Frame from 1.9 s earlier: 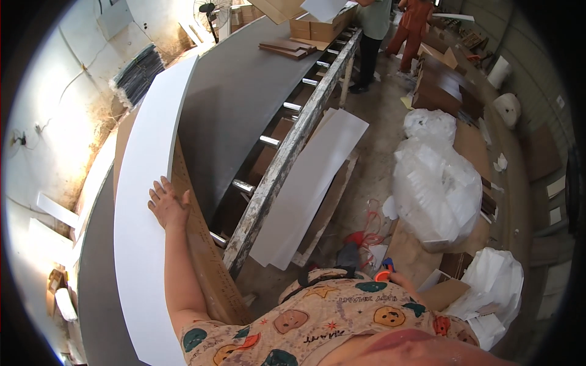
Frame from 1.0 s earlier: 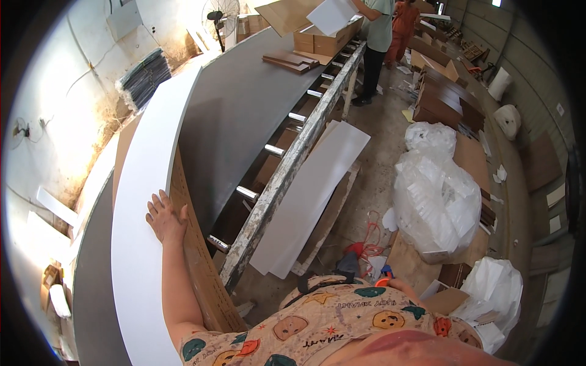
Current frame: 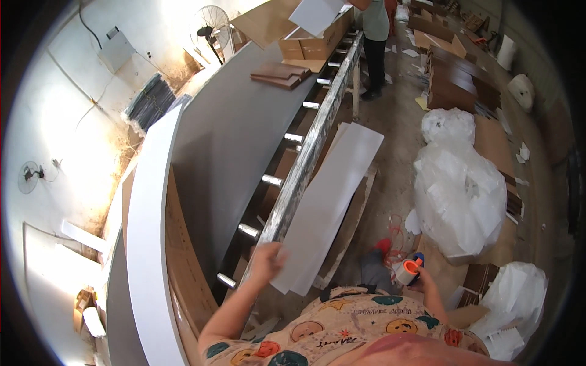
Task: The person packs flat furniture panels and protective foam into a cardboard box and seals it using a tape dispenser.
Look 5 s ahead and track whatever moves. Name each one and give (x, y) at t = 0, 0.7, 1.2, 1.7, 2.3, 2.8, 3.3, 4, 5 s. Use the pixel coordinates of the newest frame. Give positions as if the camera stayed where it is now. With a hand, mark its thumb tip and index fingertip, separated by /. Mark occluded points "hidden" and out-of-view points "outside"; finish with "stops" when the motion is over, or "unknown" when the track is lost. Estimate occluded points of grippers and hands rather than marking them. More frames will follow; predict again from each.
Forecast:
orange and blue tape dispenser: (409, 269) (408, 175) (410, 128) (309, 85) (269, 104) stops
short brown wooden panel: hidden hidden hidden hidden hidden hidden hidden (314, 37) (287, 65)
left hand: (288, 254)/(282, 246) (403, 183)/(386, 171) (414, 149)/(410, 141) (319, 101)/(316, 101) (298, 101)/(293, 101) (307, 42)/(303, 45) (310, 46)/(304, 48) (309, 39)/(303, 41) (302, 45)/(298, 39)
right hand: (414, 269)/(410, 269) (409, 185)/(401, 191) (409, 139)/(402, 147) (400, 118)/(402, 122) (403, 106)/(402, 107) (378, 37)/(373, 36) (344, 18)/(339, 17) (328, 30)/(318, 27) (310, 30)/(305, 28)

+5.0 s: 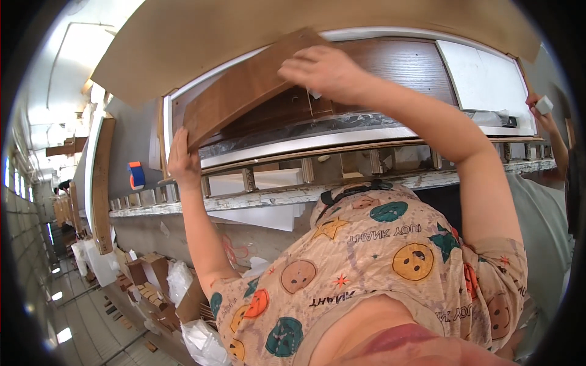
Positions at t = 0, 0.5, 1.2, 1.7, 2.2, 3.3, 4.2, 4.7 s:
short brown wooden panel: (249, 87) (238, 103) (208, 115) stops
long brown wooden panel: (389, 71) (389, 71) (389, 71) (355, 73) (362, 61) (415, 10) (389, 1) (351, 8)
thin translucent foam wrap: hidden (303, 68) (303, 68) (303, 68) (303, 68) (304, 55) (281, 70) (273, 78)
left hand: (191, 143)/(185, 130) (267, 113)/(262, 105) (320, 121)/(322, 89) (315, 119)/(317, 104) (247, 76)/(243, 74) (283, 69)/(277, 67) (284, 100)/(279, 104) (260, 81)/(252, 76)
right hand: (308, 79)/(286, 71) (397, 108)/(380, 80) (387, 98)/(375, 70) (389, 112)/(368, 82) (392, 73)/(380, 55) (443, 39)/(447, 25) (422, 40)/(424, 23) (399, 43)/(399, 24)

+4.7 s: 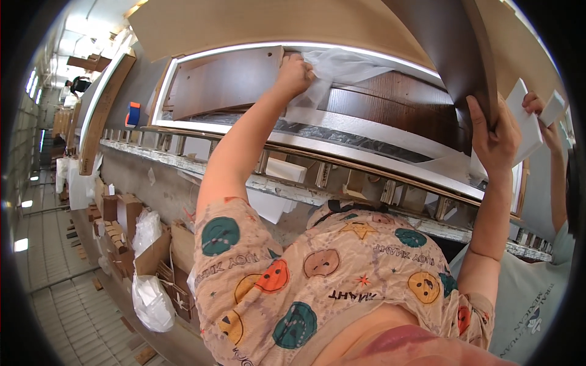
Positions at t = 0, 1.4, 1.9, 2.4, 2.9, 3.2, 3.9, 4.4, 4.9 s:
short brown wooden panel: (224, 82) (224, 82) (224, 82) (224, 82) (224, 82) (224, 82) (224, 82) (224, 82) (184, 84)
long brown wooden panel: (449, 50) (369, 43) (340, 75) (343, 92) (330, 84) (329, 86) (300, 83) (281, 83) (281, 83)
thin translucent foam wrap: (334, 73) (303, 74) (294, 103) hidden hidden hidden hidden hidden hidden
left hand: (313, 70)/(308, 62) (341, 81)/(341, 80) (379, 118)/(380, 107) (263, 97)/(256, 89) (283, 125)/(290, 80) (274, 124)/(284, 80) (270, 116)/(276, 79) (275, 87)/(264, 59) (185, 93)/(181, 86)
right hand: (472, 101)/(481, 86) (396, 64)/(393, 47) (354, 92)/(343, 75) (331, 117)/(319, 99) (413, 96)/(428, 83) (405, 103)/(418, 92) unknown

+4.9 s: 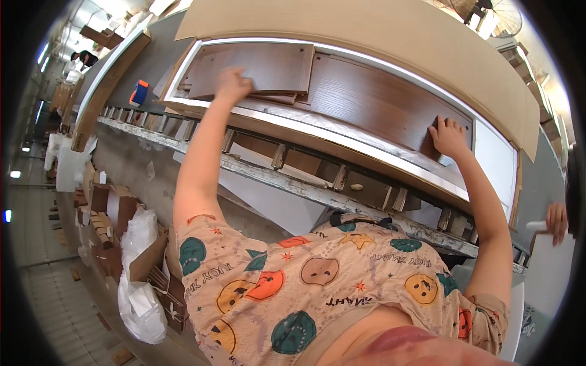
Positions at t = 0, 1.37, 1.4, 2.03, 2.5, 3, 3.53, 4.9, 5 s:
short brown wooden panel: (252, 69) (339, 75) (339, 76) (334, 84) (334, 79) (205, 78) stops
left hand: (245, 80)/(240, 70) (302, 91)/(281, 78) (302, 92)/(280, 80) (303, 100)/(286, 69) (300, 95)/(293, 63) (274, 104)/(280, 69) (259, 238)/(257, 237) (201, 259)/(204, 260) (179, 244)/(184, 247)
right hand: (426, 129)/(432, 115) (404, 126)/(404, 108) (405, 127)/(404, 109) (389, 96)/(389, 80) (370, 91)/(369, 73) (345, 117)/(347, 90) (330, 99)/(334, 76) (190, 208)/(189, 202) (184, 190)/(184, 184)

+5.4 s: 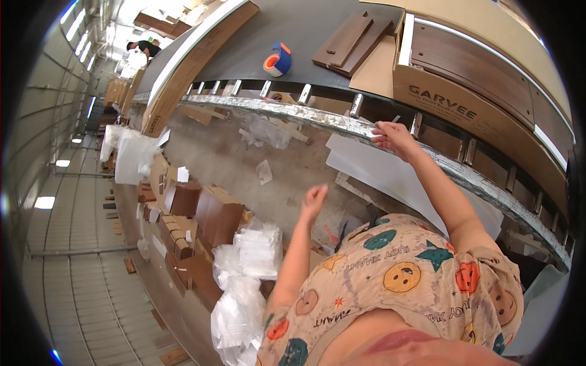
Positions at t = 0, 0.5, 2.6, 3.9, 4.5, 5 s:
orange and blue tape dispenser: (277, 60) (277, 60) (277, 60) (277, 60) (281, 61) (262, 72)
long white foam board: (183, 50) (183, 50) (183, 50) (183, 50) (183, 50) (159, 45)
stack of narrow wooden pieces: (352, 43) (354, 43) (477, 29) hidden hidden hidden
left hand: (322, 187)/(323, 191) (314, 51)/(308, 53) (369, 10)/(381, 32) (214, 133)/(215, 134) (176, 73)/(171, 68) (173, 63)/(170, 58)
right hand: (378, 120)/(372, 126) (361, 64)/(358, 72) (426, 100)/(416, 85) (266, 54)/(277, 51) (260, 62)/(271, 59) (242, 76)/(247, 82)

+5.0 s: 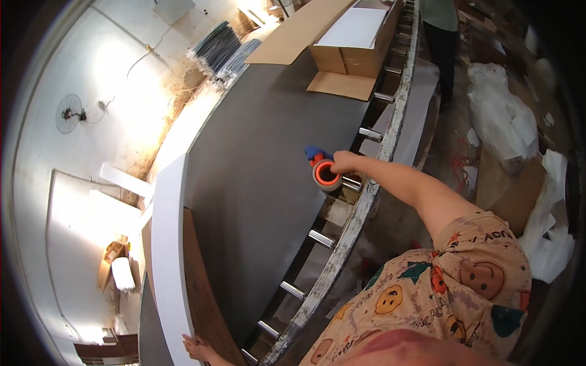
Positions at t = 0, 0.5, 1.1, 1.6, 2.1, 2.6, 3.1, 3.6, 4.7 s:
orange and blue tape dispenser: (323, 169) (406, 185) (476, 174) (480, 136) (468, 113) (462, 92) (471, 96) (473, 107) (428, 74)
long white foam board: (168, 265) (191, 178) (282, 53) (300, 35) (304, 34) (329, 13) (325, 16) (336, 24) (343, 62)
left hand: (195, 337)/(181, 337) (177, 268)/(165, 269) (319, 54)/(302, 58) (335, 22)/(324, 20) (331, 22)/(321, 20) (346, 14)/(338, 11) (352, 13)/(346, 8) (372, 23)/(362, 22) (350, 31)/(333, 30)
right hand: (335, 170)/(342, 171) (413, 191)/(412, 193) (478, 183)/(476, 186) (482, 143)/(481, 147) (471, 118)/(470, 122) (466, 97)/(466, 101) (474, 101)/(474, 105) (478, 111)/(479, 116) (434, 78)/(431, 80)

